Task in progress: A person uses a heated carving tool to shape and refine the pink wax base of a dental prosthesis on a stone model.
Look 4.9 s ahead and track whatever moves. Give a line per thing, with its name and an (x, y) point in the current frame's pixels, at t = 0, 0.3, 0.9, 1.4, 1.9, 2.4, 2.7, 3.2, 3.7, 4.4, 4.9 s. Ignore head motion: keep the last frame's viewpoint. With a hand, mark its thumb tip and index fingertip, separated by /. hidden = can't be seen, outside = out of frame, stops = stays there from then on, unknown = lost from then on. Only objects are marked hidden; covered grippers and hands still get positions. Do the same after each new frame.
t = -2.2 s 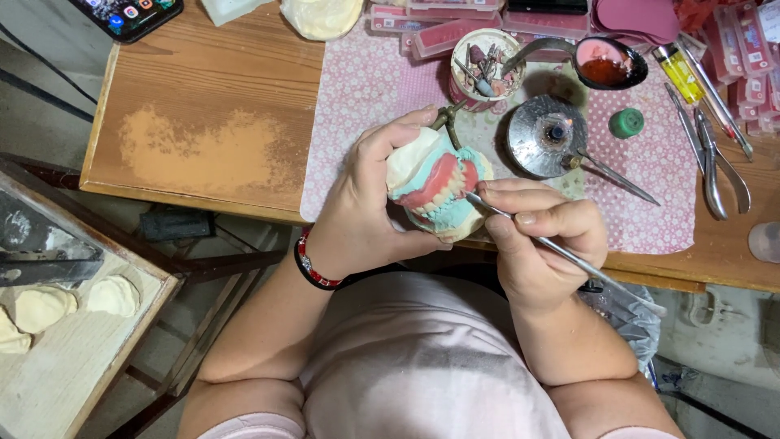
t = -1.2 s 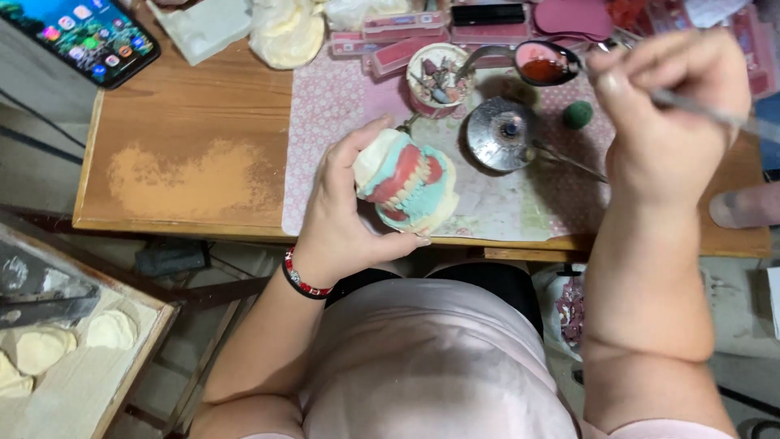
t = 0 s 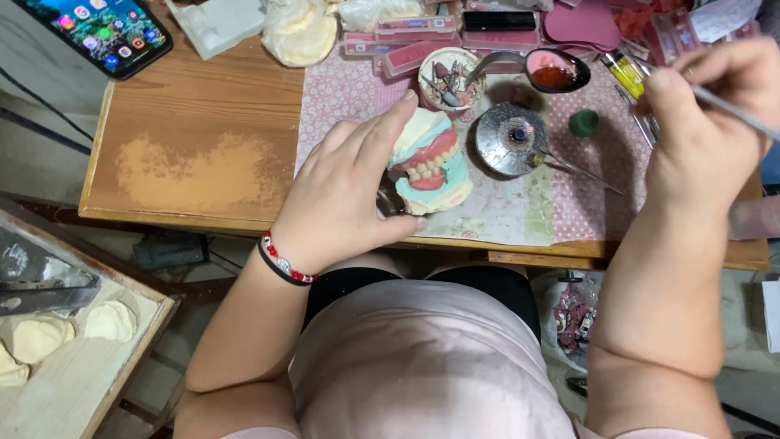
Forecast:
long double-ended metal wax carver: (719, 104) (575, 202) (503, 234) (639, 124) (616, 130) (602, 127) stops
short pointed metal wax spatula: (581, 173) (581, 173) (581, 173) (581, 173) (581, 173) (608, 170) (630, 168) (634, 105) (635, 115) (595, 144) (530, 178)
left hand: (418, 224)/(409, 100) (413, 222)/(401, 111) (423, 216)/(391, 117) (399, 226)/(388, 122) (409, 217)/(386, 122) (414, 215)/(386, 113) stops
right hand: (656, 65)/(697, 79) (544, 180)/(556, 169) (477, 202)/(511, 211) (653, 146)/(659, 142) (626, 144)/(631, 134) (638, 169)/(622, 156) (628, 172)/(627, 163) (661, 102)/(636, 98) (672, 115)/(643, 111) (623, 141)/(603, 142) (554, 183)/(541, 175)

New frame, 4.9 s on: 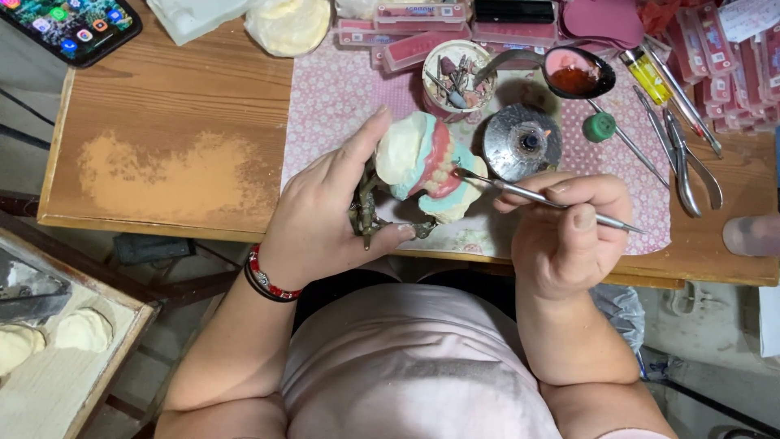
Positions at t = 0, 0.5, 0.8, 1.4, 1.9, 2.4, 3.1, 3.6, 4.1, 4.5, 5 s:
short pointed metal wax spatula: (548, 201) (545, 202) (542, 200) (546, 210) (539, 221) (541, 223) (551, 220) (549, 222) (538, 229) (546, 227) (550, 222)
right hand: (575, 208)/(559, 195) (565, 214)/(556, 197) (562, 212)/(553, 196) (569, 224)/(558, 206) (555, 235)/(547, 222) (559, 239)/(553, 225) (569, 232)/(562, 220) (568, 236)/(560, 222) (551, 242)/(546, 231) (562, 240)/(556, 228) (566, 233)/(559, 222)

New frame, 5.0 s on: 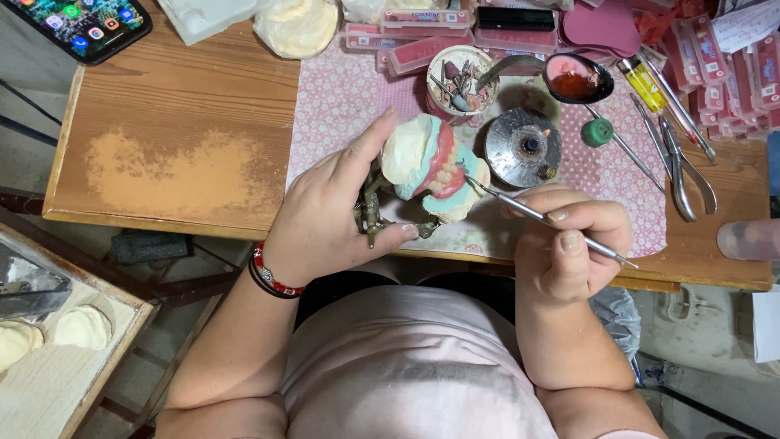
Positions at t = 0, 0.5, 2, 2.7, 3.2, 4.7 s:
long double-ended metal wax carver: (625, 149) hidden (636, 148) (681, 203) (574, 231) (561, 242)
short pointed metal wax spatula: (551, 222) (681, 147) (593, 192) stops
left hand: (418, 230)/(389, 121) (415, 231)/(390, 120) (413, 229)/(390, 116) (416, 227)/(392, 114) (407, 215)/(391, 116) (404, 215)/(388, 117)
right hand: (566, 233)/(559, 223) (695, 149)/(679, 136) (665, 171)/(655, 151) (613, 185)/(644, 185) (501, 202)/(525, 206) (486, 206)/(509, 212)

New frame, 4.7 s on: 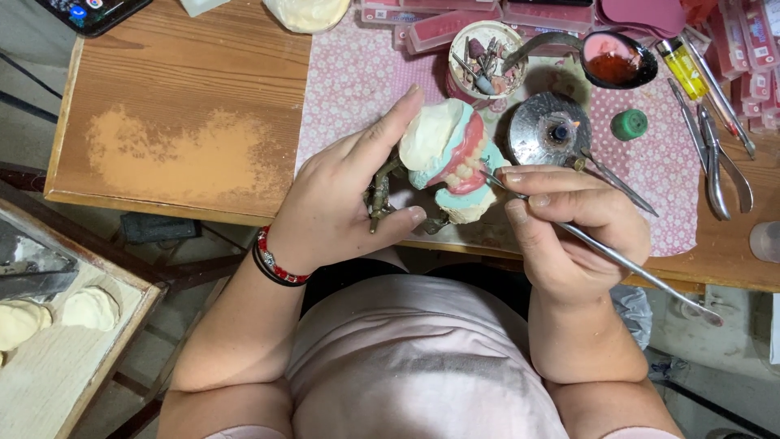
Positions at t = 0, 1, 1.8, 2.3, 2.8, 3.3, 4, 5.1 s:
long double-ended metal wax carver: (600, 246) (581, 257) (600, 240) (592, 241) (605, 222) outside outside (713, 121)
right hand: (514, 202)/(541, 211) (494, 202)/(525, 210) (517, 196)/(548, 206) (509, 196)/(541, 209) (536, 192)/(571, 198) (729, 52)/outside (732, 22)/(778, 42) (717, 160)/(726, 152)

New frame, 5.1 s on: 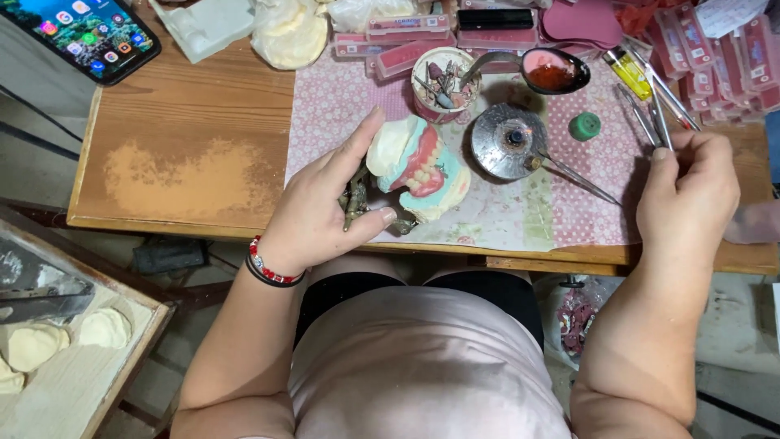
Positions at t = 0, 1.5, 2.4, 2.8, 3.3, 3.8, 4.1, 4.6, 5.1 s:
dental model with pink wax denture on articulator: (412, 169) (416, 189) (359, 180) (351, 180) (346, 181) stops
long double-ended metal wax carver: (659, 118) (690, 162) (554, 215) (502, 183) (485, 180) (479, 185) (480, 172) (481, 172) (480, 193)
left hand: (389, 213)/(379, 115) (416, 233)/(407, 140) (365, 230)/(337, 138) (364, 235)/(336, 120) (363, 236)/(332, 122) stops
right hand: (668, 152)/(675, 145) (740, 168)/(695, 160) (492, 201)/(495, 186) (420, 182)/(450, 174) (401, 179)/(435, 171) (393, 180)/(424, 174) (394, 178)/(428, 171) (396, 178)/(428, 171) (392, 182)/(421, 179)

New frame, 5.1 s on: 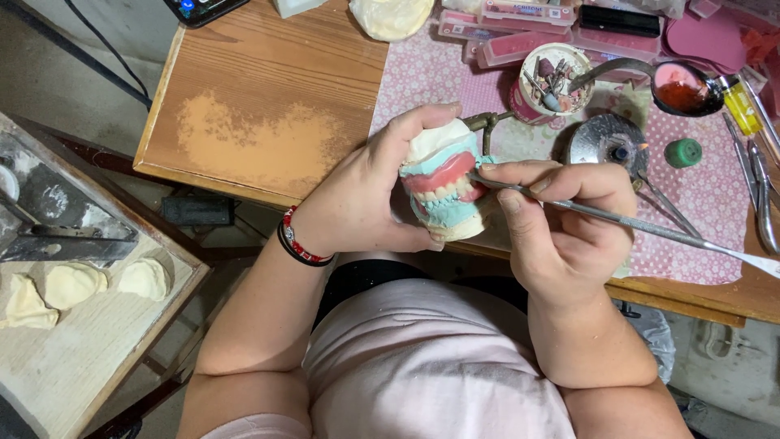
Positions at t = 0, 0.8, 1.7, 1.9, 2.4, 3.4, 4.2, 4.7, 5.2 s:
long double-ended metal wax carver: (624, 221) (632, 204) (618, 214) (623, 219) (615, 235) (613, 240) (610, 255) (617, 234) (604, 263)
right hand: (511, 189)/(549, 192) (519, 182)/(557, 182) (506, 198)/(549, 196) (508, 193)/(550, 196) (500, 193)/(538, 202) (496, 202)/(536, 205) (491, 203)/(522, 213) (504, 204)/(538, 205) (496, 210)/(519, 219)

